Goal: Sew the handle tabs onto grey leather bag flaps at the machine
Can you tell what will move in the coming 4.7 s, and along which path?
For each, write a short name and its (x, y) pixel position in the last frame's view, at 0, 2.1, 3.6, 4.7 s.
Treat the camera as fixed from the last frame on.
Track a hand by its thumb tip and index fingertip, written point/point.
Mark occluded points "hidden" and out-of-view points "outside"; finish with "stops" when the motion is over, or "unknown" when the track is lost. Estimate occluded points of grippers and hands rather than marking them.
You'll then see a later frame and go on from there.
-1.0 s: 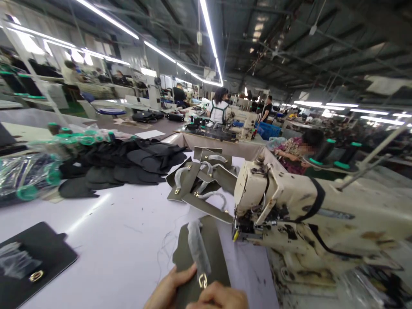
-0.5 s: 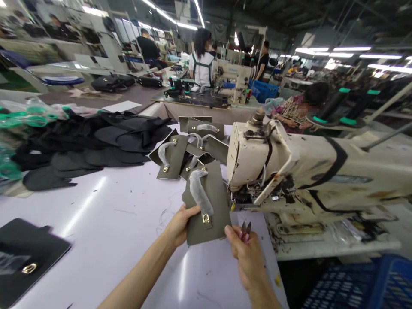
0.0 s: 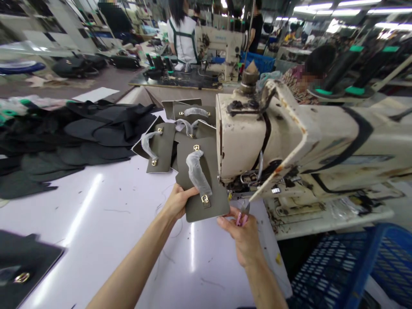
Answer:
grey leather bag flap with wrapped handle: (202, 179) (205, 165) (177, 171) (175, 215)
pink thread snips: (243, 215) (244, 204) (236, 203) (246, 203)
left hand: (205, 187)/(202, 177) (207, 170)/(203, 168) (193, 181)/(184, 174) (207, 209)/(196, 207)
right hand: (218, 219)/(218, 210) (228, 193)/(222, 203) (223, 191)/(226, 208) (231, 195)/(234, 207)

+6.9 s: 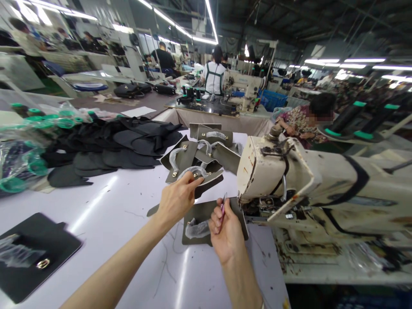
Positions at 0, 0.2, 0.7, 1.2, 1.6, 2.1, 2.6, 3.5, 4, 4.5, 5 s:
grey leather bag flap with wrapped handle: (193, 180) (198, 161) (201, 154) stops
grey leather bag flap with wrapped handle: (209, 222) (209, 222) (209, 222) (217, 226) (218, 226) (215, 227) (217, 226) (215, 225) (215, 226) (214, 227) (219, 221)
pink thread snips: (223, 205) (213, 218) (262, 236) (257, 227) (260, 230) (258, 227) (261, 228) (261, 229) (267, 239) (254, 245) (260, 242)
left hand: (194, 183)/(204, 176) (201, 160)/(212, 151) (240, 270)/(237, 276) unknown
right hand: (223, 197)/(215, 203) (217, 205)/(206, 209) (249, 227)/(250, 224) (245, 221)/(252, 239) (247, 227)/(253, 244) (243, 224)/(242, 228) (245, 227)/(243, 234) (245, 227)/(246, 237) (250, 238)/(245, 234) (244, 234)/(240, 249) (245, 233)/(253, 257)

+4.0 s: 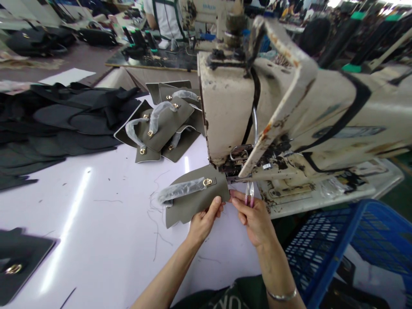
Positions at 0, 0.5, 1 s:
pink thread snips: (249, 195) (237, 202) (243, 198)
left hand: (219, 199)/(222, 208) (220, 198)/(221, 211) (194, 209)/(198, 197)
right hand: (231, 198)/(228, 195) (227, 195)/(225, 209) (227, 194)/(237, 212)

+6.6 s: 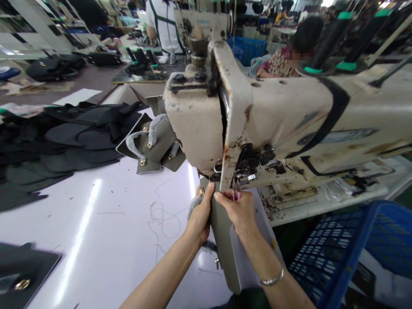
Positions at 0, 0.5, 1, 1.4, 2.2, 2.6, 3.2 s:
grey leather bag flap with wrapped handle: (222, 232) (225, 229) (221, 219) (218, 223) (219, 225) (220, 225) (219, 215)
pink thread snips: (236, 191) (238, 195) (236, 192) (238, 195) (245, 205) (245, 207) (243, 209)
left hand: (214, 184)/(215, 186) (214, 183)/(215, 185) (211, 177)/(216, 179) (184, 227)/(189, 222) (222, 210)/(223, 208) (220, 205)/(224, 206) (221, 202)/(220, 196)
right hand: (216, 193)/(218, 203) (217, 194)/(216, 198) (215, 192)/(215, 195) (216, 198)/(217, 206) (222, 206)/(220, 204) (225, 208)/(225, 215) (226, 207)/(226, 217)

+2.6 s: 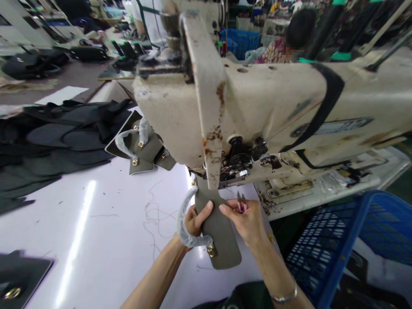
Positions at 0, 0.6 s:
grey leather bag flap with wrapped handle: (216, 223) (215, 213)
left hand: (216, 203)/(220, 203) (216, 199)/(216, 194)

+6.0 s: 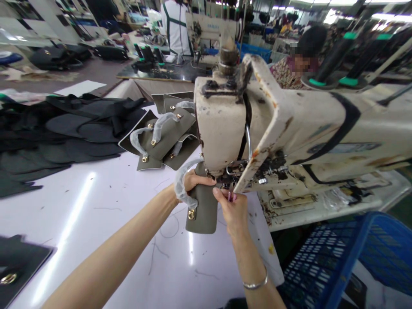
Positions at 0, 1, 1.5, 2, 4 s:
grey leather bag flap with wrapped handle: (202, 199) (208, 192) (207, 190) (215, 200) (208, 181)
pink thread snips: (231, 196) (237, 194) (230, 201) (252, 185) (238, 197)
right hand: (215, 189)/(215, 199) (219, 186)/(220, 187) (221, 195)/(219, 205) (236, 189)/(242, 193) (224, 195)/(242, 207)

